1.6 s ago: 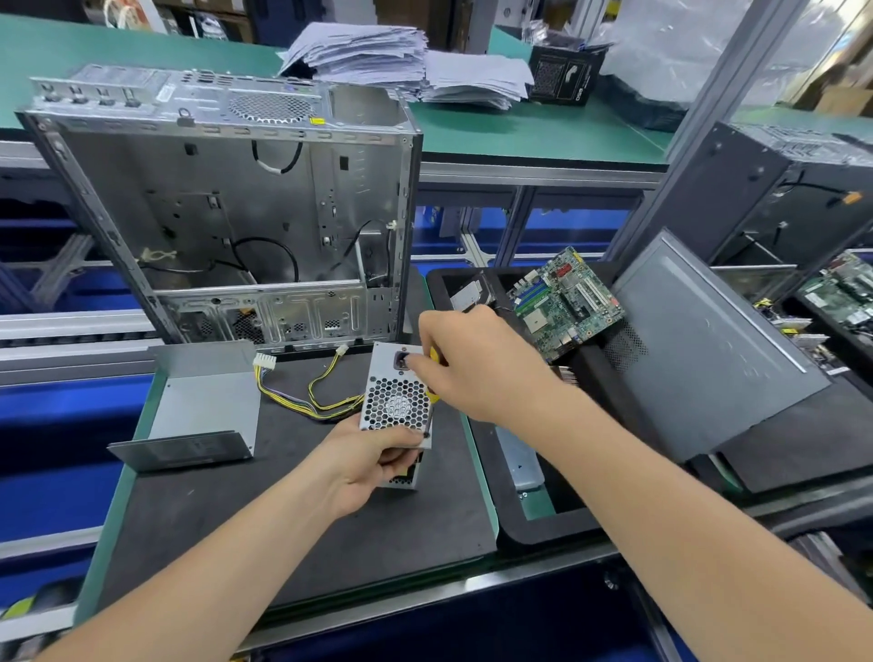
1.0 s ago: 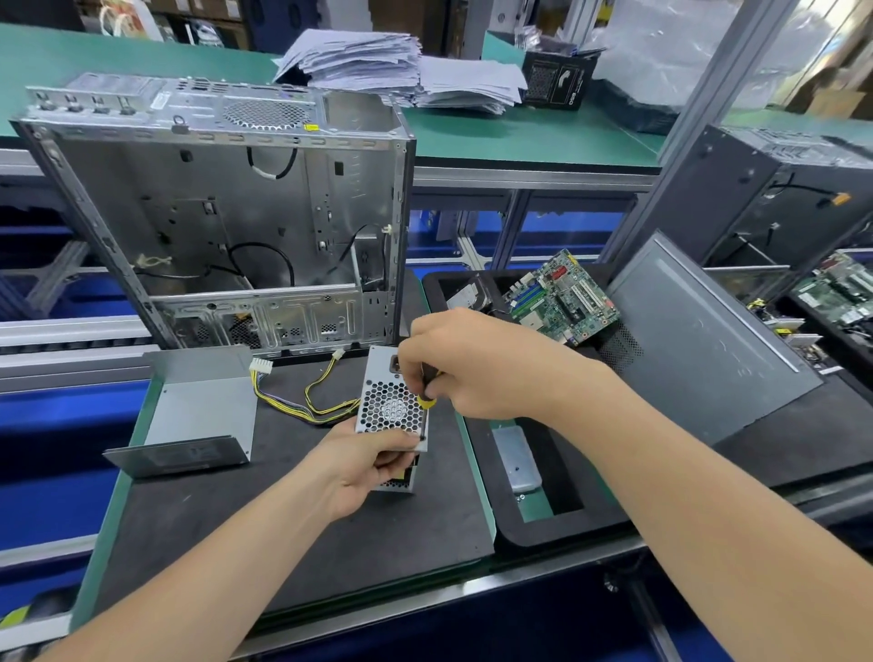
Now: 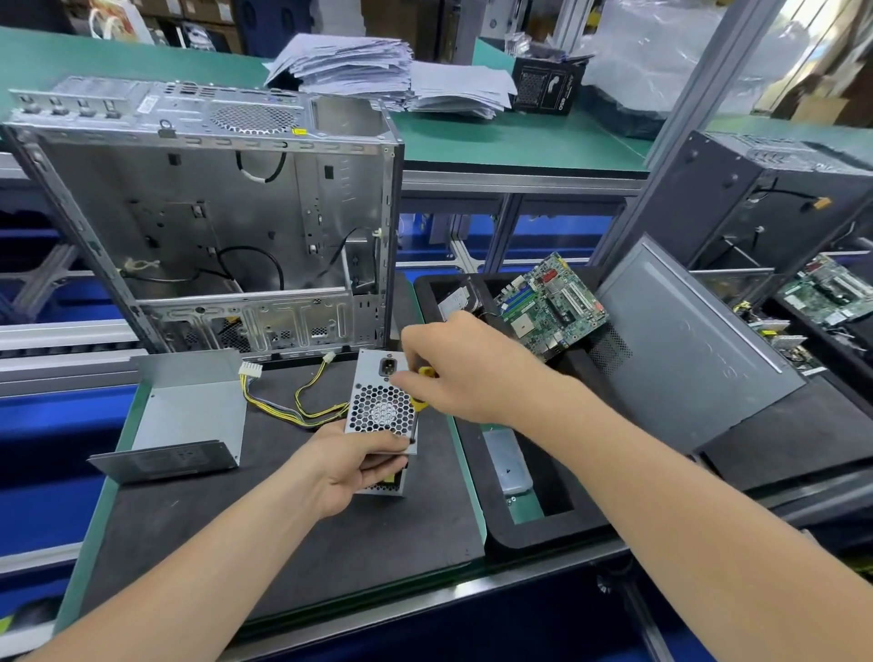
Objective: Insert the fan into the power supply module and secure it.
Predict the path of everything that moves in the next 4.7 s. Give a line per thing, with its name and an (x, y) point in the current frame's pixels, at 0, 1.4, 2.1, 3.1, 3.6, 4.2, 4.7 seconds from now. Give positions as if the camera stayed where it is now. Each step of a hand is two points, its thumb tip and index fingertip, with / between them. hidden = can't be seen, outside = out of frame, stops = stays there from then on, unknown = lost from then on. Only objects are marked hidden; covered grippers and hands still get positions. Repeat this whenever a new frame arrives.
yellow and black screwdriver: (423, 388) (417, 387) (417, 390) (421, 394) (399, 383) (431, 339) (422, 332)
left hand: (409, 449)/(398, 429) (410, 448)/(398, 429) (409, 447)/(398, 429) (408, 448)/(397, 429) (406, 449)/(399, 434) (367, 397)/(373, 404) (387, 381)/(390, 399)
right hand: (395, 374)/(429, 372) (407, 389)/(418, 378) (409, 395)/(414, 384) (381, 355)/(429, 366) (382, 394)/(400, 374) (406, 311)/(446, 316) (392, 331)/(409, 336)

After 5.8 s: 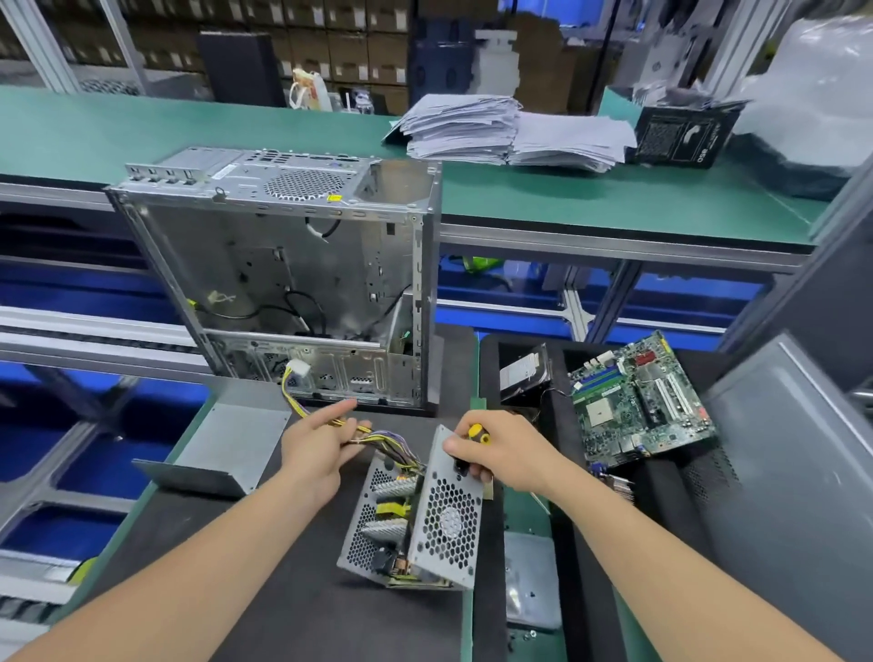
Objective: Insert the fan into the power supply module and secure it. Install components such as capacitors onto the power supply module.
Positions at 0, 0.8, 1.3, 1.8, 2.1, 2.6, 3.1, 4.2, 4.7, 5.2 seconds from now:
power supply module with yellow cables: (413, 516) (397, 513) (399, 512) (324, 516) (323, 516) (322, 515) (310, 523) (305, 528) (319, 524) (322, 520)
yellow and black screwdriver: (484, 440) (476, 484) (479, 482) (424, 517) (392, 403) (359, 472) hidden hidden hidden (362, 463)
left hand: (351, 432)/(355, 409) (345, 405)/(348, 394) (357, 488)/(358, 430) (293, 472)/(307, 429) (291, 457)/(300, 425) (277, 471)/(287, 426) (275, 478)/(289, 422) (291, 470)/(292, 444) (295, 472)/(297, 451) (317, 434)/(321, 430)
right hand: (445, 440)/(459, 449) (436, 429)/(456, 454) (444, 458)/(470, 468) (403, 475)/(408, 483) (409, 400)/(410, 393) (381, 446)/(378, 449) (327, 490)/(340, 459) (313, 495)/(346, 486) (348, 492)/(354, 457) (369, 493)/(371, 464)

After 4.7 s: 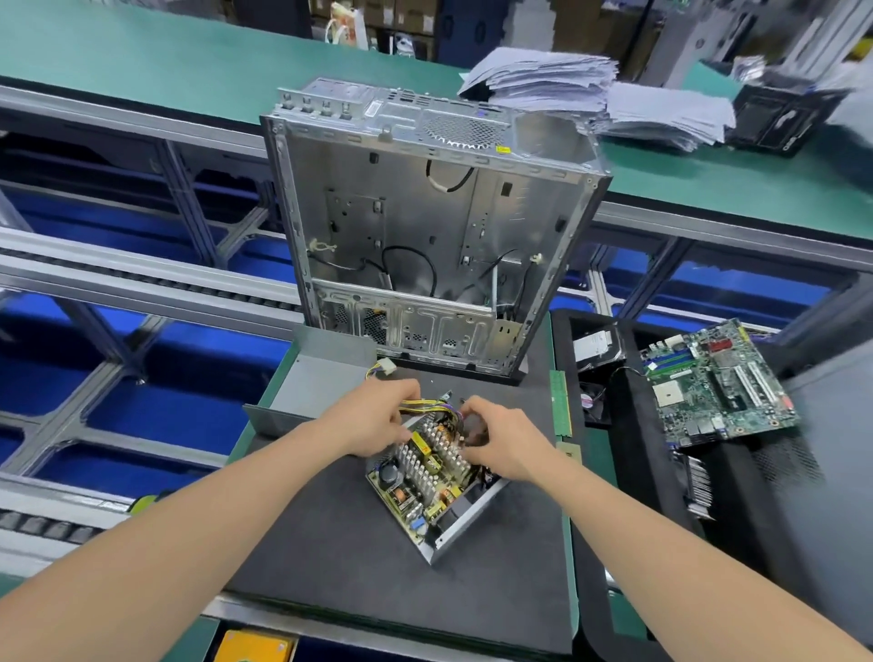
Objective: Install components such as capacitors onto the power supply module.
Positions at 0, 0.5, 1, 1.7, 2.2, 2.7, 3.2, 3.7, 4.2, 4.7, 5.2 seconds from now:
left hand: (407, 429)/(409, 410) (427, 394)/(428, 391) (474, 366)/(479, 351) (447, 406)/(445, 397) (488, 372)/(477, 354) (450, 415)/(470, 398) (453, 423)/(472, 403) (450, 431)/(455, 419) (450, 430)/(455, 422) (438, 378)/(432, 368) (407, 396)/(409, 394)
right hand: (457, 452)/(458, 420) (480, 455)/(479, 427) (546, 449)/(541, 430) (540, 449)/(536, 435) (480, 398)/(483, 404) (487, 395)/(502, 404) (462, 394)/(469, 391) (451, 398)/(450, 393) (448, 401)/(444, 390) (431, 404)/(436, 408) (433, 417)/(429, 415)

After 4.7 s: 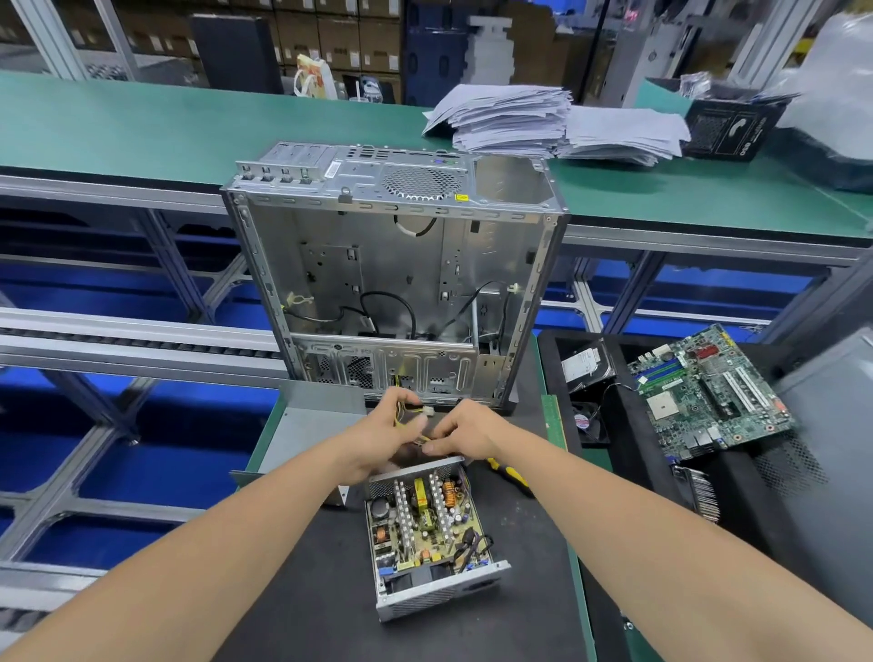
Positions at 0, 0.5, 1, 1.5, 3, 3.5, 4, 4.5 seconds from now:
power supply module with yellow cables: (428, 535) (427, 547) stops
yellow and black screwdriver: (505, 471) (505, 471) (505, 471) (505, 471) (505, 471) (505, 471) (493, 458) (427, 478)
left hand: (426, 421)/(419, 411) (397, 441)/(400, 438) (401, 447)/(427, 433) (434, 386)/(449, 384) (599, 527)/(591, 508) (540, 436)/(546, 431) (403, 447)/(406, 450) (364, 458)/(369, 456)
right hand: (422, 448)/(428, 451) (425, 462)/(421, 459) (419, 462)/(435, 463) (490, 417)/(493, 443) (607, 538)/(609, 537) (537, 433)/(530, 436) (494, 464)/(497, 457) (428, 480)/(419, 467)

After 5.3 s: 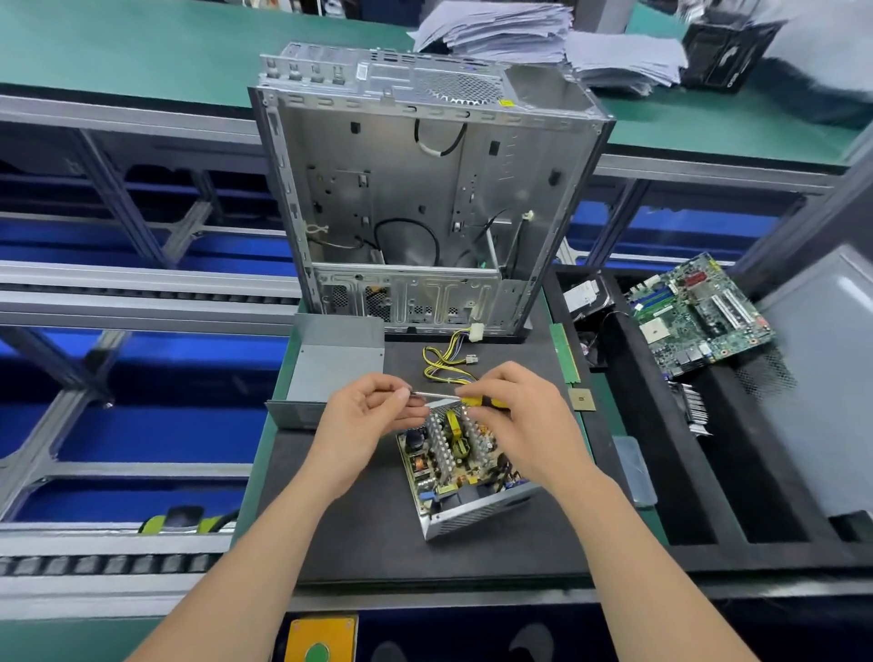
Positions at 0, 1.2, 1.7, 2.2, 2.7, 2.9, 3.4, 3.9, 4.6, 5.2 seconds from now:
power supply module with yellow cables: (458, 467) (458, 467) (451, 465) (481, 435) (498, 430) (498, 430) (488, 437) stops
yellow and black screwdriver: (468, 400) (484, 418) (472, 418) (498, 367) (514, 394) (510, 412) (480, 419) (466, 419) stops
left hand: (403, 392)/(408, 392) (404, 378)/(420, 370) (418, 406)/(425, 403) (438, 413)/(441, 410) (411, 450)/(418, 445) (429, 470)/(430, 452) (437, 465)/(431, 449) (442, 471)/(430, 464) (430, 473)/(443, 445) (432, 467)/(431, 448)
right hand: (470, 408)/(458, 391) (482, 426)/(474, 411) (472, 425)/(467, 410) (498, 373)/(487, 362) (516, 404)/(512, 390) (515, 419)/(509, 406) (493, 415)/(477, 419) (483, 413)/(466, 419) (478, 411)/(461, 418) (474, 416)/(460, 424)

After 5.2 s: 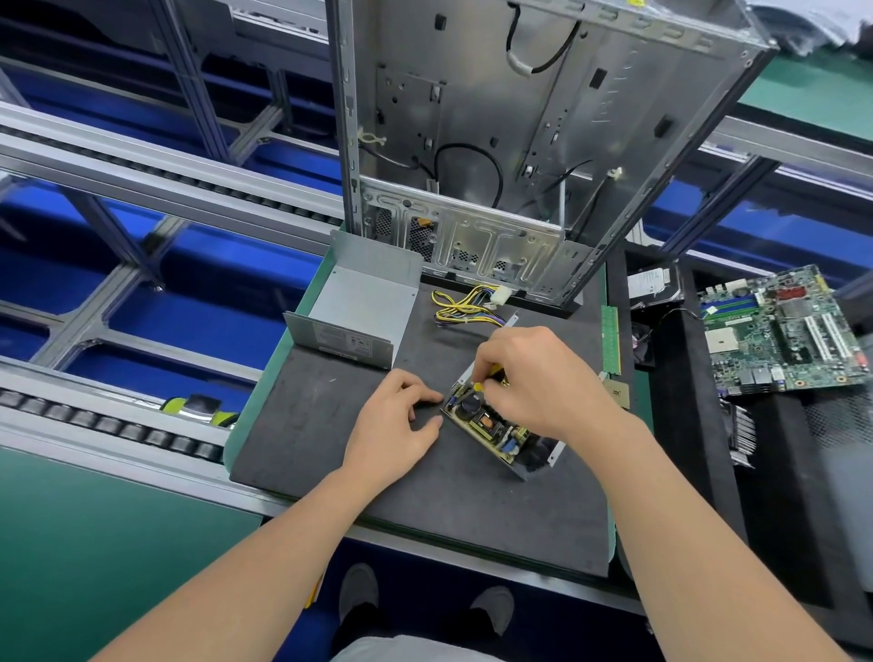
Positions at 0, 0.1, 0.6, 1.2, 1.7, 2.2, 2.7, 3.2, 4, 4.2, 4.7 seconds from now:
yellow and black screwdriver: (480, 384) (480, 384) (465, 391) (465, 386) (457, 399) (464, 390) stops
right hand: (496, 380)/(478, 384) (497, 378)/(478, 384) (480, 381)/(460, 386) (494, 389)/(463, 379) (442, 372)/(467, 363) (465, 381)/(475, 372) (493, 385)/(470, 377) (446, 353)/(488, 348) (449, 344)/(488, 348) (480, 393)/(464, 377) (447, 358)/(486, 360)

